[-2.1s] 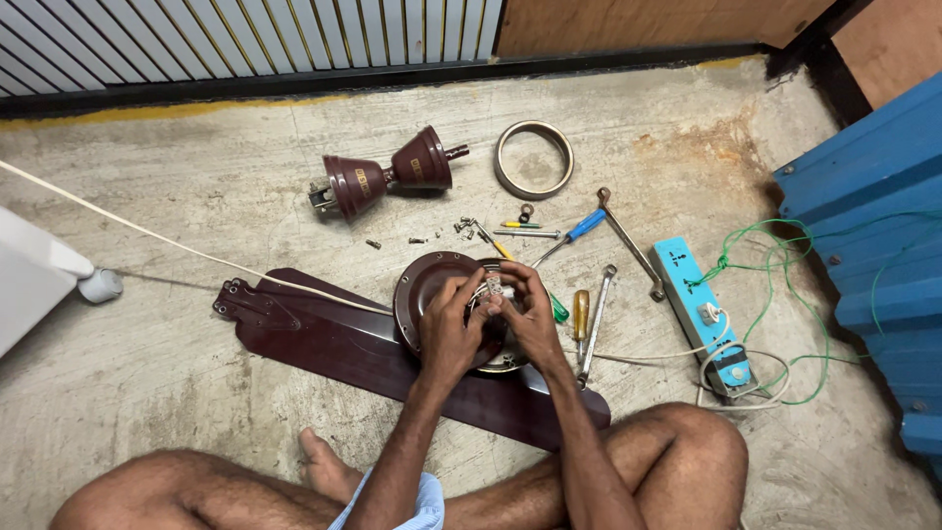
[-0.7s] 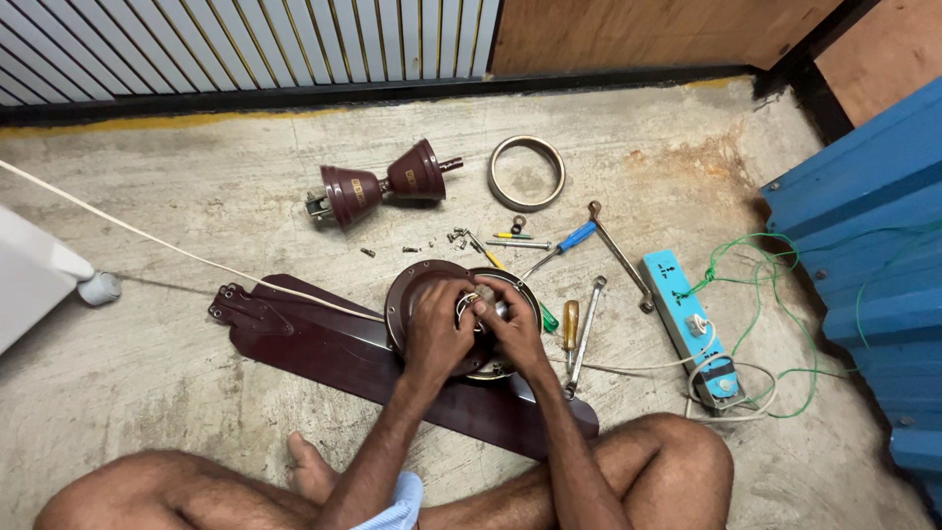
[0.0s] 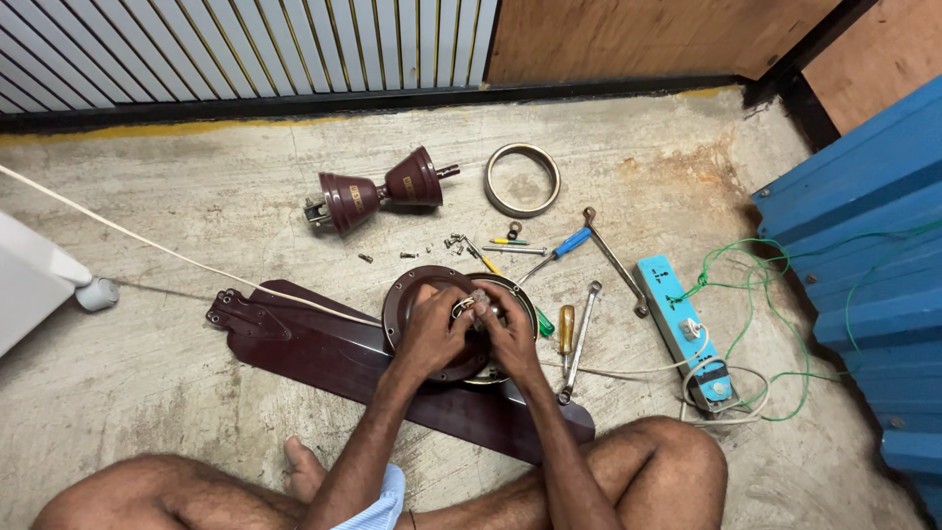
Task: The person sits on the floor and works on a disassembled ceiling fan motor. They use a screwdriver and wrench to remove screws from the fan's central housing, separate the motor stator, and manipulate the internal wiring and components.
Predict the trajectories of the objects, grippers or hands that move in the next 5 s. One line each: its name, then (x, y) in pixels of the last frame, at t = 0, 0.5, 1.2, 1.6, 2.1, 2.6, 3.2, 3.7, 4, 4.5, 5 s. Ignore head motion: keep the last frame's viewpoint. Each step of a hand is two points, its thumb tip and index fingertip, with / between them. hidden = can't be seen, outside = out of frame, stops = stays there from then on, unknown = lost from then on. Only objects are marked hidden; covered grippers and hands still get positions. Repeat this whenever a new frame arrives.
small capacitor with wire connector: (480, 302) (477, 301) (476, 303) (476, 303) (477, 298) (469, 296) (465, 299) (467, 291) stops
yellow-handled screwdriver: (565, 334) (565, 334) (565, 334) (565, 334) hidden hidden hidden (554, 303) (520, 297) (509, 314) (498, 309)
green-handled screwdriver: (542, 321) (542, 321) (542, 321) (542, 321) (542, 321) (547, 315) (568, 293) (548, 289) stops
left hand: (475, 315)/(469, 297) (485, 327)/(466, 295) (484, 315)/(461, 302) (487, 313)/(463, 295) (478, 291)/(485, 274) (471, 280)/(469, 282) (457, 284)/(461, 287) (465, 309)/(458, 279) (466, 306)/(462, 277) (463, 301)/(460, 281) (467, 280)/(466, 281)
right hand: (477, 306)/(477, 283) (481, 310)/(478, 294) (481, 309)/(479, 287) (482, 305)/(477, 288) (551, 322)/(556, 311) (542, 325)/(548, 312) (565, 317)/(603, 297) (570, 298)/(578, 286) (536, 294)/(541, 284) (511, 323)/(524, 312) (495, 317)/(496, 302)

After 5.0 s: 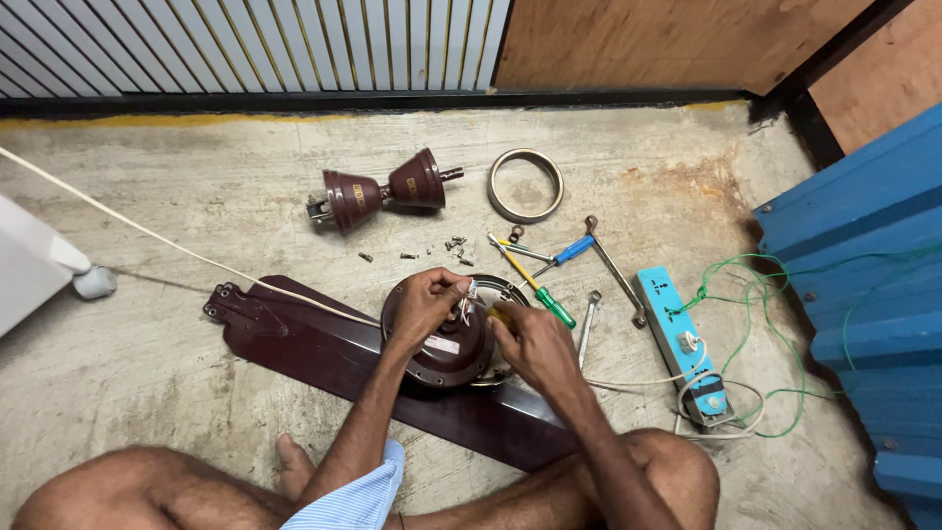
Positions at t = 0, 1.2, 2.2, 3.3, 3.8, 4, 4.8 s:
right hand: (494, 323)/(496, 307) (485, 296)/(492, 293) (485, 321)/(490, 314) (492, 330)/(499, 313) (481, 315)/(486, 313) (484, 300)/(492, 301) (486, 287)/(494, 284)

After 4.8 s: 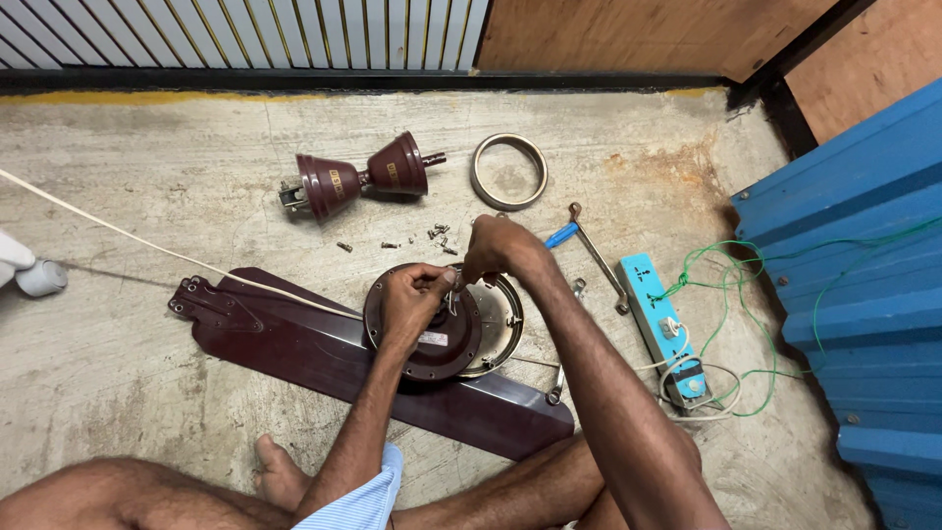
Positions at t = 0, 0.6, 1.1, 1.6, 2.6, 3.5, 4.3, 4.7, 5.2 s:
left hand: (453, 277)/(448, 277) (456, 276)/(452, 275) (454, 278)/(451, 280) (451, 273)/(446, 274) (444, 274)/(444, 277) (427, 279)/(428, 278) stops
right hand: (470, 278)/(477, 274) (460, 312)/(469, 305) (465, 281)/(471, 276) (475, 300)/(480, 295) (469, 312)/(475, 305) (459, 322)/(464, 305) (454, 312)/(457, 301) (455, 305)/(461, 306) (460, 325)/(464, 310)

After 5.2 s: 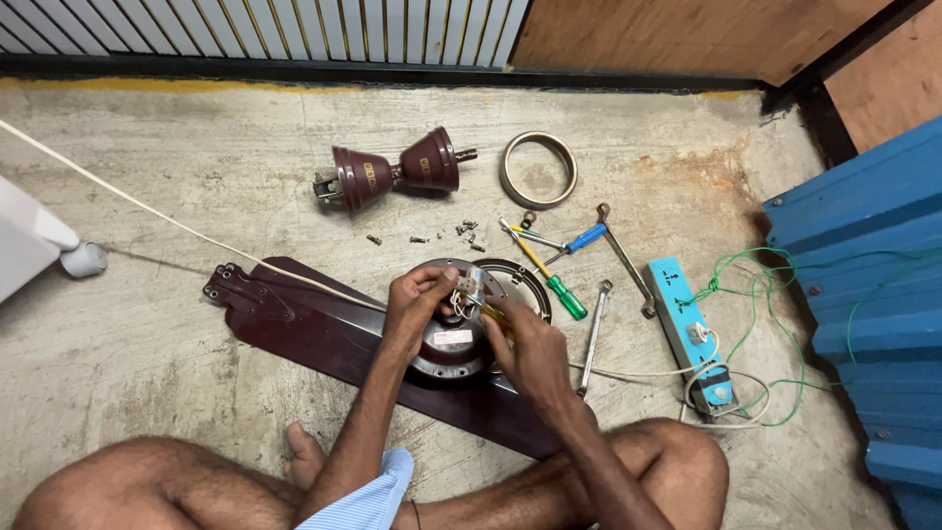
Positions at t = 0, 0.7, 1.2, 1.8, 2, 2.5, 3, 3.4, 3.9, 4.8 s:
small capacitor with wire connector: (469, 284) (459, 283) (458, 282) (454, 288) (448, 288) (444, 283) (432, 290) stops
yellow-handled screwdriver: (495, 314) (491, 319) (489, 323) (482, 321) (483, 317) (496, 309) (492, 306) (488, 305) (485, 297) (493, 293)
right hand: (485, 322)/(488, 306) (469, 302)/(475, 303) (480, 311)/(475, 320) (469, 325)/(477, 301) (471, 321)/(479, 299) (483, 314)/(489, 294) (479, 316)/(484, 294) (478, 311)/(480, 294) (477, 304)/(478, 289) (484, 301)/(484, 293)

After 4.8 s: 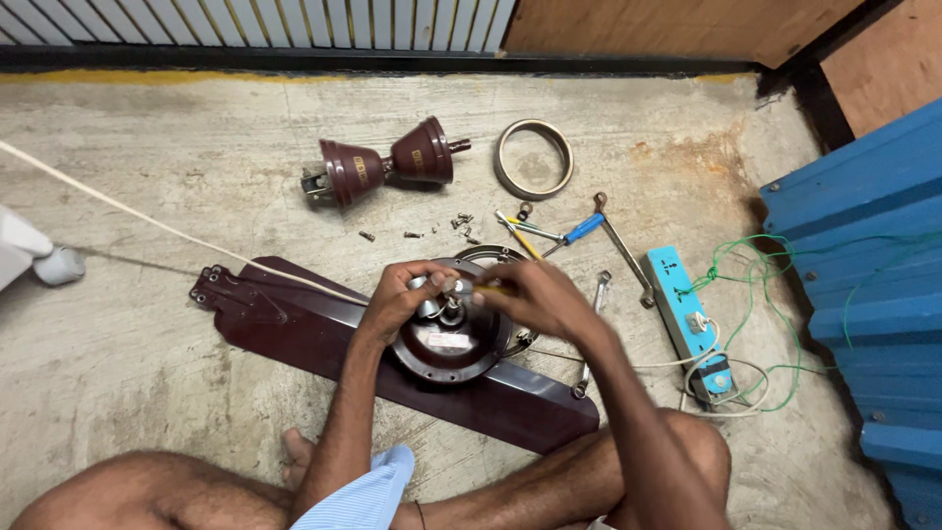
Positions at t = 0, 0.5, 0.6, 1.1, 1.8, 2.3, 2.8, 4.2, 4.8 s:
small capacitor with wire connector: (428, 296) (432, 301) (430, 301) (429, 297) (435, 292) (438, 296) (445, 299) (460, 293) (452, 292)
yellow-handled screwdriver: (492, 291) (499, 332) (496, 328) (475, 326) hidden hidden hidden hidden hidden
left hand: (446, 280)/(454, 278) (444, 285)/(451, 282) (444, 285)/(451, 281) (456, 300)/(450, 278) (416, 266)/(432, 286) (412, 253)/(434, 283) (425, 249)/(444, 285) (461, 247)/(472, 286) (419, 243)/(441, 274)
right hand: (483, 300)/(482, 292) (495, 332)/(493, 321) (489, 328)/(492, 313) (463, 316)/(461, 310) (457, 289)/(455, 333) (472, 312)/(455, 353) (473, 322)/(452, 358) (489, 302)/(470, 340) (494, 301)/(477, 342)

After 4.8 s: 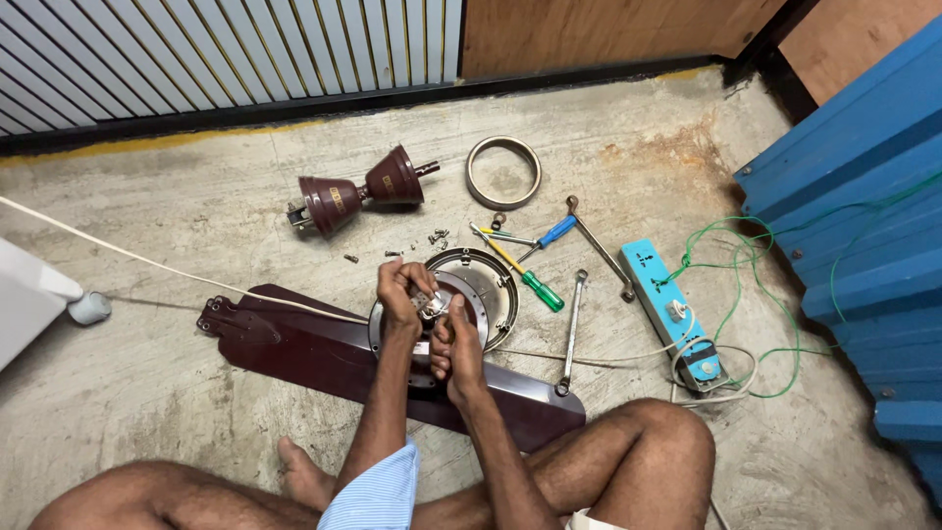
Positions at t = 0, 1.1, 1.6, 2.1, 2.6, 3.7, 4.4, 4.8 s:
right hand: (460, 303)/(449, 344) (463, 313)/(442, 348) (445, 300)/(437, 341) (455, 310)/(438, 346) (459, 317)/(441, 350) (439, 342)/(446, 322) stops

